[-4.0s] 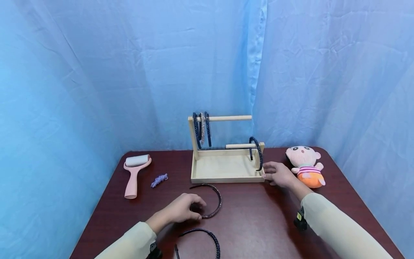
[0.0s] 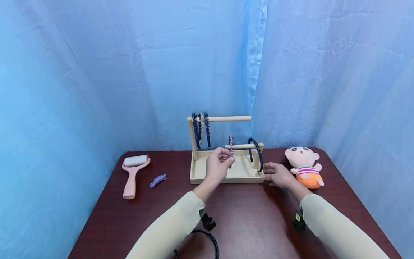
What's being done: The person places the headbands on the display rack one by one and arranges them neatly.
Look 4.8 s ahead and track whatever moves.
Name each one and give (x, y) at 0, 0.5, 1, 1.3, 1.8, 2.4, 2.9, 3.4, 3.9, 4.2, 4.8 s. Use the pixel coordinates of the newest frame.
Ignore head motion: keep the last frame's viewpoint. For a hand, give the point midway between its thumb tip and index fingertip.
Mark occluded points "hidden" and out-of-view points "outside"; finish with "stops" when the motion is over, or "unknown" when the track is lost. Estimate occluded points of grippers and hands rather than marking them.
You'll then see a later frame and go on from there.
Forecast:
black headband with pink beads: (231, 138) (243, 140) (247, 142) stops
left hand: (236, 155) (248, 155) (252, 157) (252, 157) (249, 157) (228, 169) (206, 201) (202, 253) outside outside outside

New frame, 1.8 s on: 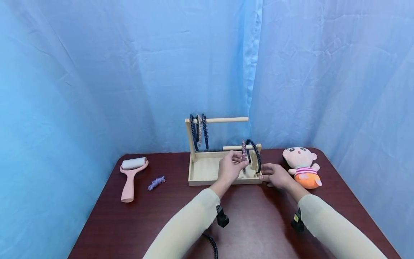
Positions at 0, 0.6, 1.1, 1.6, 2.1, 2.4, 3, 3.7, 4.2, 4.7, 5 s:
black headband with dark blue beads: (215, 248) (215, 248) (215, 248) (215, 248) (215, 248) (215, 248) (215, 250) (213, 236) (208, 207) (209, 173) (214, 154)
left hand: (247, 158) (226, 170) (205, 203) (200, 255) outside outside outside outside (202, 238) (212, 203) (220, 180)

